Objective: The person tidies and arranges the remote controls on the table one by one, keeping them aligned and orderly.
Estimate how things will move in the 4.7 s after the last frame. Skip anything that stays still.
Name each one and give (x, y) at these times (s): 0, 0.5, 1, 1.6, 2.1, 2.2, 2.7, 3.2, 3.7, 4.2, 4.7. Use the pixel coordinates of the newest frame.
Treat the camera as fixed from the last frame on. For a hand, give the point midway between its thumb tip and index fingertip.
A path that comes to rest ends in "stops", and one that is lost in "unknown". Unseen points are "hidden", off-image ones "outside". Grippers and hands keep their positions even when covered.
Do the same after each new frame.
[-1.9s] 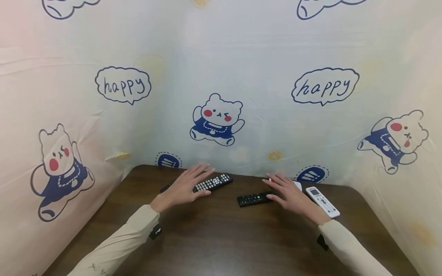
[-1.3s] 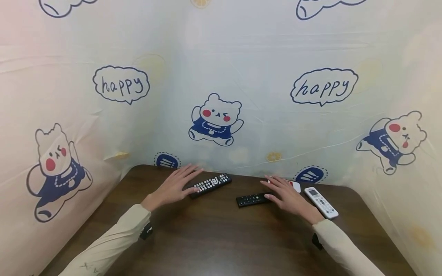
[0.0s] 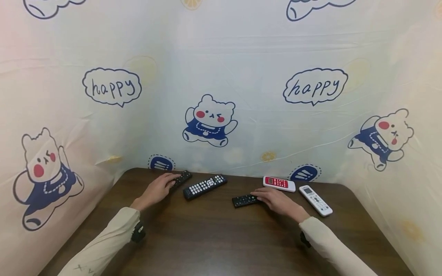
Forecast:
slim black remote control: (251, 199) (250, 200) (250, 200) (251, 203) (252, 208) (251, 207) (251, 208) (251, 203) (246, 211) (242, 213) (243, 213)
left hand: (170, 180) (167, 183) (164, 183) stops
right hand: (249, 197) (247, 200) (245, 200) (246, 201) (245, 205) (245, 206) (244, 204) (248, 199) (243, 206) (239, 208) (239, 212)

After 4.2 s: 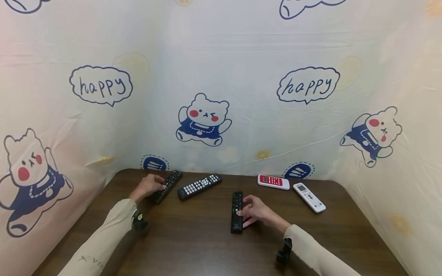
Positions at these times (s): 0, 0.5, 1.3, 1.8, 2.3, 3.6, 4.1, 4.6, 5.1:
right hand: (234, 207) (234, 211) (239, 210) (246, 205) (255, 197) (285, 185) (292, 188) (297, 192) (296, 191)

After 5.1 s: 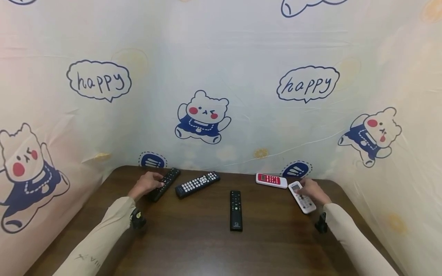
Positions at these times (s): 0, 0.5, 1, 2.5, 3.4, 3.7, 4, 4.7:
white remote control: (303, 197) (301, 198) (300, 199) (274, 193) (260, 202) (256, 204) (253, 206) (252, 208)
right hand: (294, 190) (295, 190) (293, 190) (272, 183) (258, 191) (253, 193) (249, 195) (249, 198)

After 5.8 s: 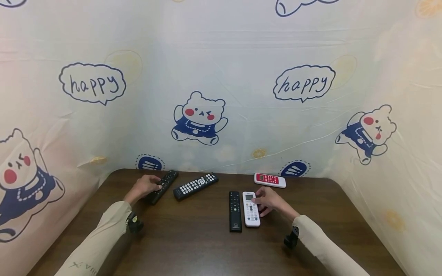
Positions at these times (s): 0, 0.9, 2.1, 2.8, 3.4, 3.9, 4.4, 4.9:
right hand: (248, 199) (253, 195) (263, 180) (262, 177) (259, 176) (257, 182) (257, 182) (261, 183)

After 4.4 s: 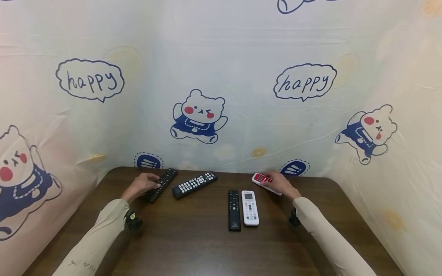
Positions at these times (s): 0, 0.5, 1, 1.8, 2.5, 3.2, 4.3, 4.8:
red and white remote control: (267, 183) (269, 185) (268, 184) (267, 187) (269, 189) (267, 196) (265, 204) (266, 204)
right hand: (256, 181) (260, 182) (262, 178) (262, 178) (265, 179) (265, 185) (262, 196) (261, 196)

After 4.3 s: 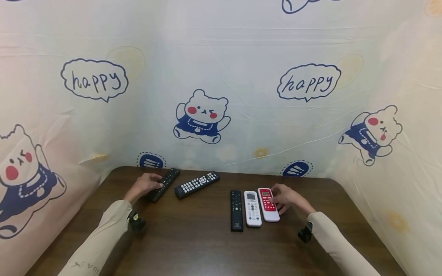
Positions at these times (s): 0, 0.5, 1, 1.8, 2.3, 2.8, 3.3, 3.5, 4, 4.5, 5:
left hand: (153, 182) (153, 182) (153, 182) (154, 182) (154, 181) (158, 172) (169, 168) (172, 166) (184, 168) (188, 173) (188, 180)

